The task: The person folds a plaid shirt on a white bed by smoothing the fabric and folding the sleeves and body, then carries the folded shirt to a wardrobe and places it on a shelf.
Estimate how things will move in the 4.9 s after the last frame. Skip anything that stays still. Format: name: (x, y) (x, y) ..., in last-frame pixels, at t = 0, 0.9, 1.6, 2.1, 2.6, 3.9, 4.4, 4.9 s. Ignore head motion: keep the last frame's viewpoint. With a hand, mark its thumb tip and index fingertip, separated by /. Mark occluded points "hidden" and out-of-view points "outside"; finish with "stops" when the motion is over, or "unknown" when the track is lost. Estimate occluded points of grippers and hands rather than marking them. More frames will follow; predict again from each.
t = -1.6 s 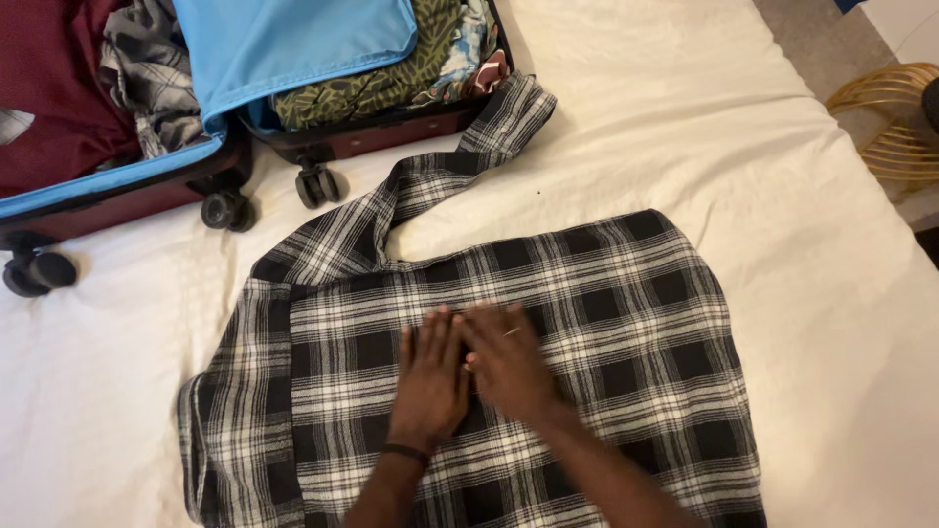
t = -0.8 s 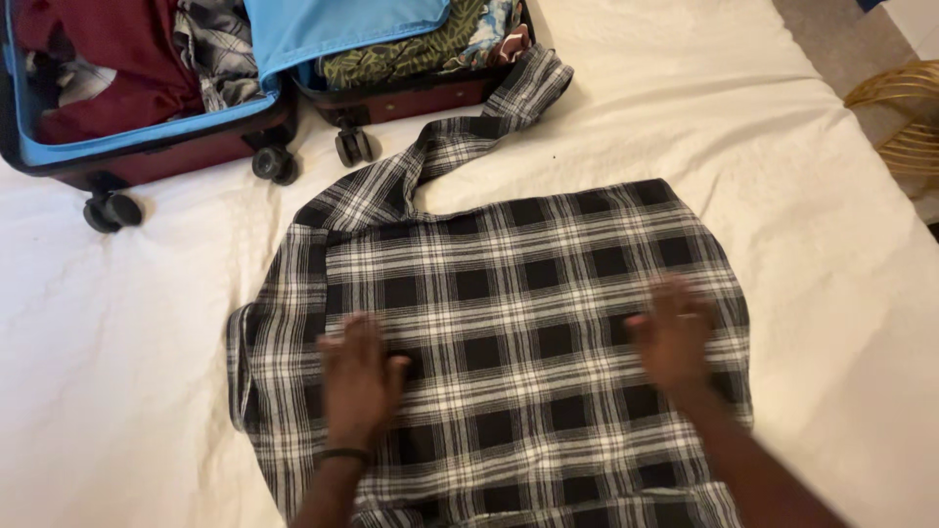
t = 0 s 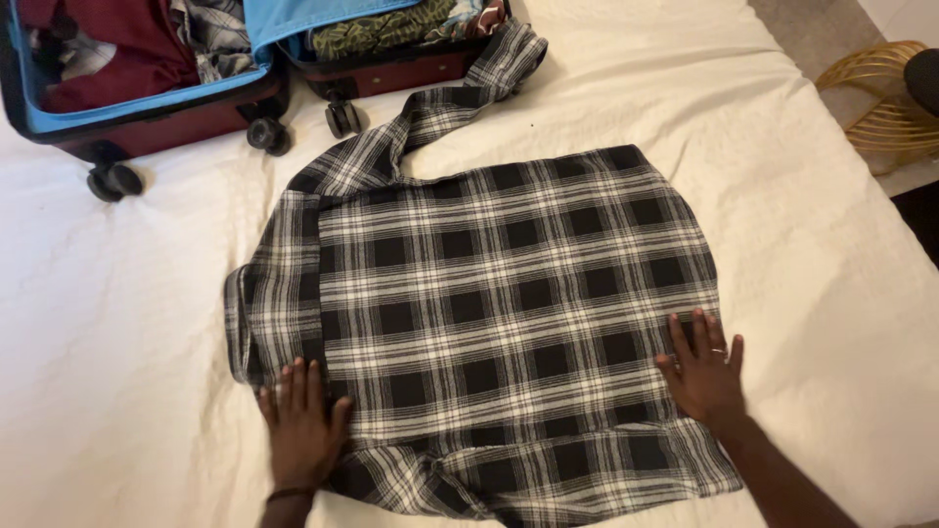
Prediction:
black and white plaid shirt: (487, 305) (487, 305) (477, 292) (469, 278) (460, 277) (476, 283) (462, 273) (462, 273)
left hand: (345, 396)/(309, 362) (320, 462)/(300, 416) (296, 437)/(306, 429) (251, 357)/(264, 354) (297, 342)/(255, 316) (371, 390)/(333, 359) (367, 384)/(329, 352) (323, 391)/(286, 351)
right hand: (658, 363)/(673, 319) (653, 400)/(639, 351) (668, 369)/(661, 356) (657, 276)/(658, 278) (623, 259)/(647, 254) (592, 307)/(609, 263) (493, 343)/(495, 302) (615, 323)/(629, 280)

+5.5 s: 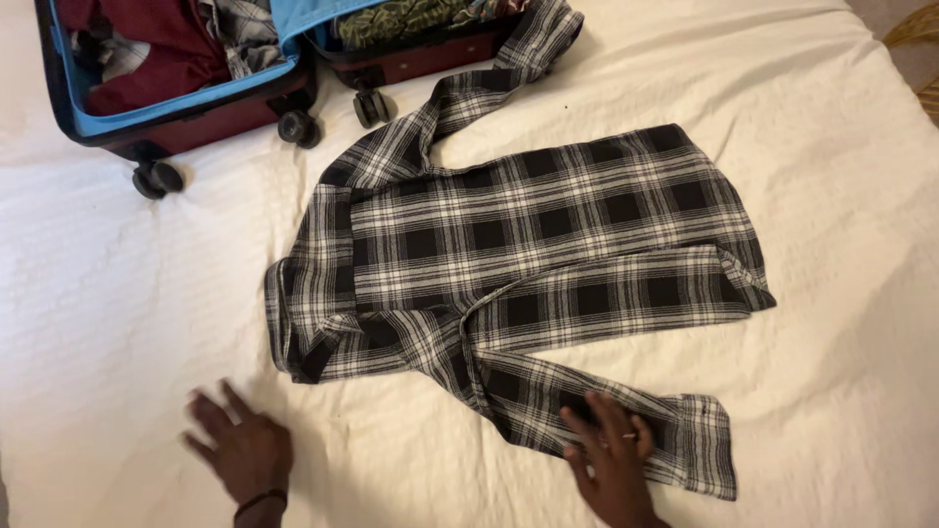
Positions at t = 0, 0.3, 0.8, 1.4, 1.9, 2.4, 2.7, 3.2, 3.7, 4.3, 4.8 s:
left hand: (257, 418)/(215, 382) (448, 429)/(420, 380) (171, 501)/(122, 497) (411, 395)/(422, 373) (483, 381)/(443, 361) (487, 325)/(479, 324) (486, 296)/(473, 291) (470, 265)/(465, 262) (403, 316)/(398, 321) (331, 361)/(323, 379) (340, 348)/(339, 347)
right hand: (572, 444)/(572, 408) (520, 483)/(518, 439) (512, 481)/(509, 437) (502, 476)/(507, 438) (532, 454)/(533, 427) (653, 455)/(658, 438) (726, 416)/(730, 395) (723, 269)/(719, 248) (733, 267)/(731, 246) (577, 262)/(571, 251) (461, 255)/(458, 257)

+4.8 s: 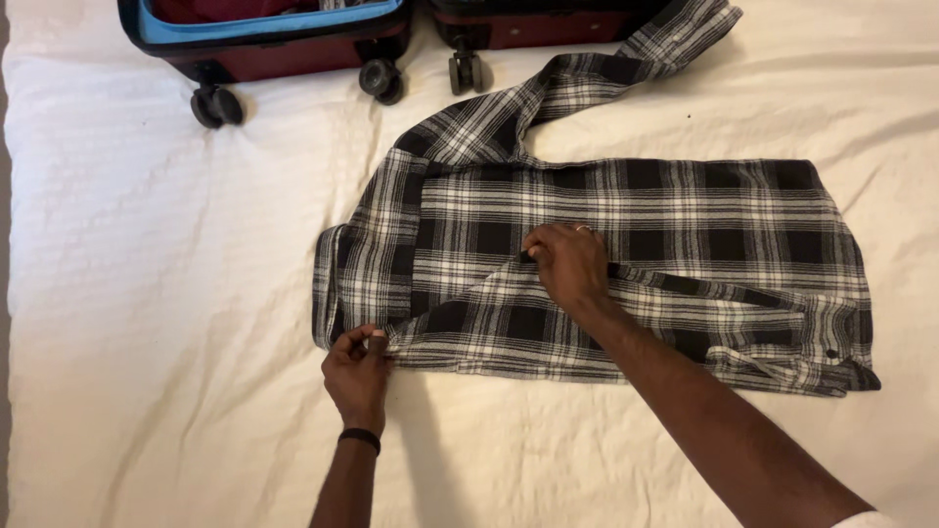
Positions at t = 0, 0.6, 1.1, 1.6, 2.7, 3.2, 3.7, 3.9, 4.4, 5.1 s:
black and white plaid shirt: (594, 271) (603, 272) (603, 272) (603, 272) (656, 289) (678, 292) (719, 297) (708, 298) (688, 301) (675, 296)
left hand: (380, 331)/(379, 329) (571, 316)/(580, 278) (580, 315)/(560, 266) (437, 366)/(421, 312) (872, 382)/(891, 356) (865, 351)/(861, 351) (862, 332)/(850, 330) (872, 335)/(863, 332) (856, 359)/(852, 353) (843, 359)/(841, 361)
right hand: (531, 246)/(526, 247) (543, 317)/(554, 263) (773, 295)/(811, 252) (613, 326)/(623, 283) (868, 389)/(889, 368) (828, 386)/(833, 380) (880, 385)/(907, 377) (846, 382)/(852, 377) (833, 379)/(835, 366) (836, 388)/(836, 372)

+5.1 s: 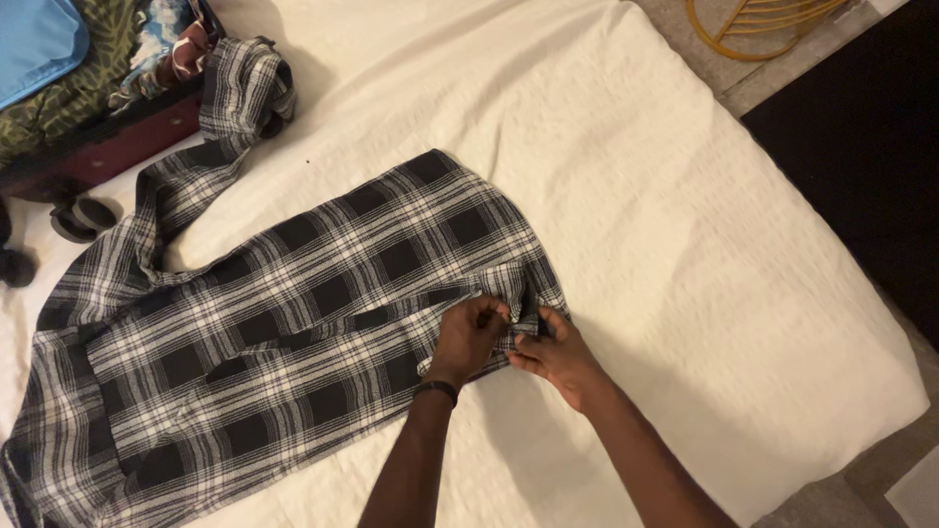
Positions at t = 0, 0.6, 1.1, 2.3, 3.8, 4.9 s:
left hand: (503, 316)/(507, 317) (505, 318)/(508, 316) (513, 324)/(512, 315) (512, 319)/(513, 300) (502, 313)/(485, 302) (493, 315)/(490, 300)
right hand: (520, 341)/(540, 314) (517, 336)/(525, 314) (522, 333)/(542, 310) (525, 322)/(533, 300) (512, 312)/(512, 311) (507, 317)/(510, 316)

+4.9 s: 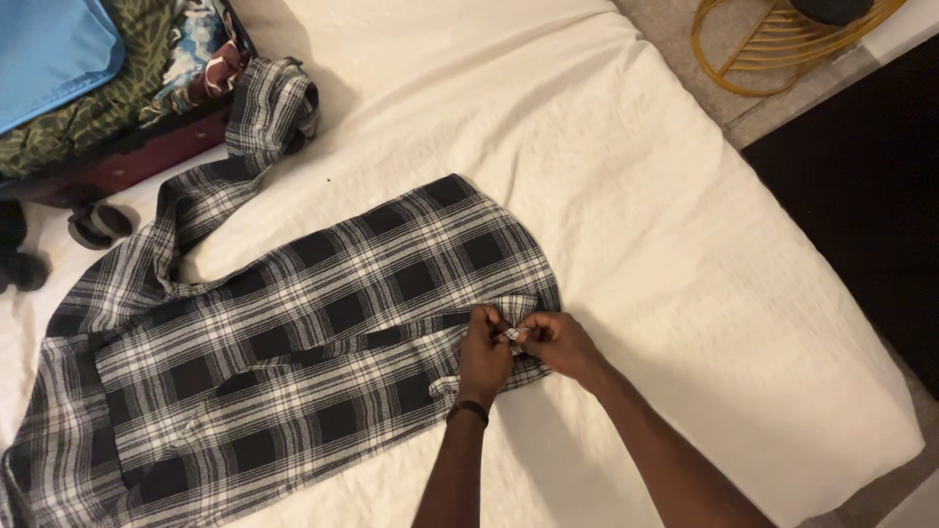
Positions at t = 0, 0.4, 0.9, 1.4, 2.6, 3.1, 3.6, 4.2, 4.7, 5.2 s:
black and white plaid shirt: (301, 359) (302, 353) (303, 356) (306, 359) (310, 359) (307, 360) (310, 358) (303, 356) (291, 365) (272, 393)
left hand: (501, 337)/(500, 323) (520, 335)/(496, 309) (518, 336)/(505, 316) (526, 333)/(507, 315) (503, 343)/(494, 315) (501, 342)/(492, 322) (500, 340)/(504, 330) (516, 353)/(502, 347) (514, 352)/(497, 342) (320, 447)/(306, 400)
right hand: (515, 341)/(518, 340) (518, 341)/(520, 336) (529, 338)/(526, 339) (528, 348)/(523, 344) (517, 358)/(524, 349) (516, 358)/(535, 360) (515, 359)/(535, 361) (521, 346)/(519, 317) (523, 358)/(513, 342) (522, 355)/(527, 336)

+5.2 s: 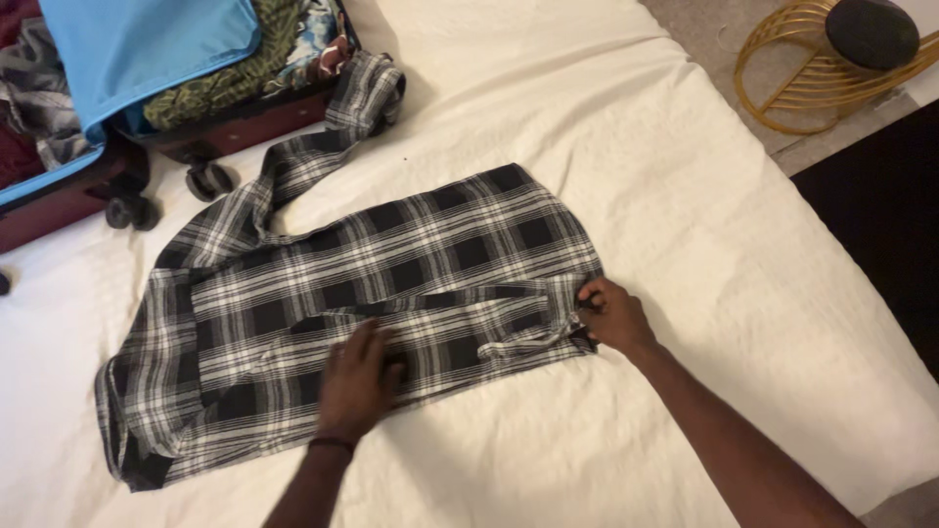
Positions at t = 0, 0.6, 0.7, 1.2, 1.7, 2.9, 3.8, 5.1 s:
black and white plaid shirt: (367, 311) (323, 326) (323, 326) (323, 326) (329, 311) (333, 350) (351, 354) (351, 354)
left hand: (395, 370)/(386, 329) (359, 371)/(334, 327) (284, 393)/(263, 352) (149, 367)/(122, 334) (128, 245)/(113, 244) (114, 430)/(112, 414) (348, 337)/(348, 322) (409, 343)/(363, 284)
right hand: (578, 315)/(584, 299) (416, 363)/(419, 314) (414, 364)/(417, 314) (446, 299)/(450, 277) (457, 167)/(445, 148) (524, 321)/(521, 311) (471, 314)/(459, 293) (418, 321)/(427, 269)

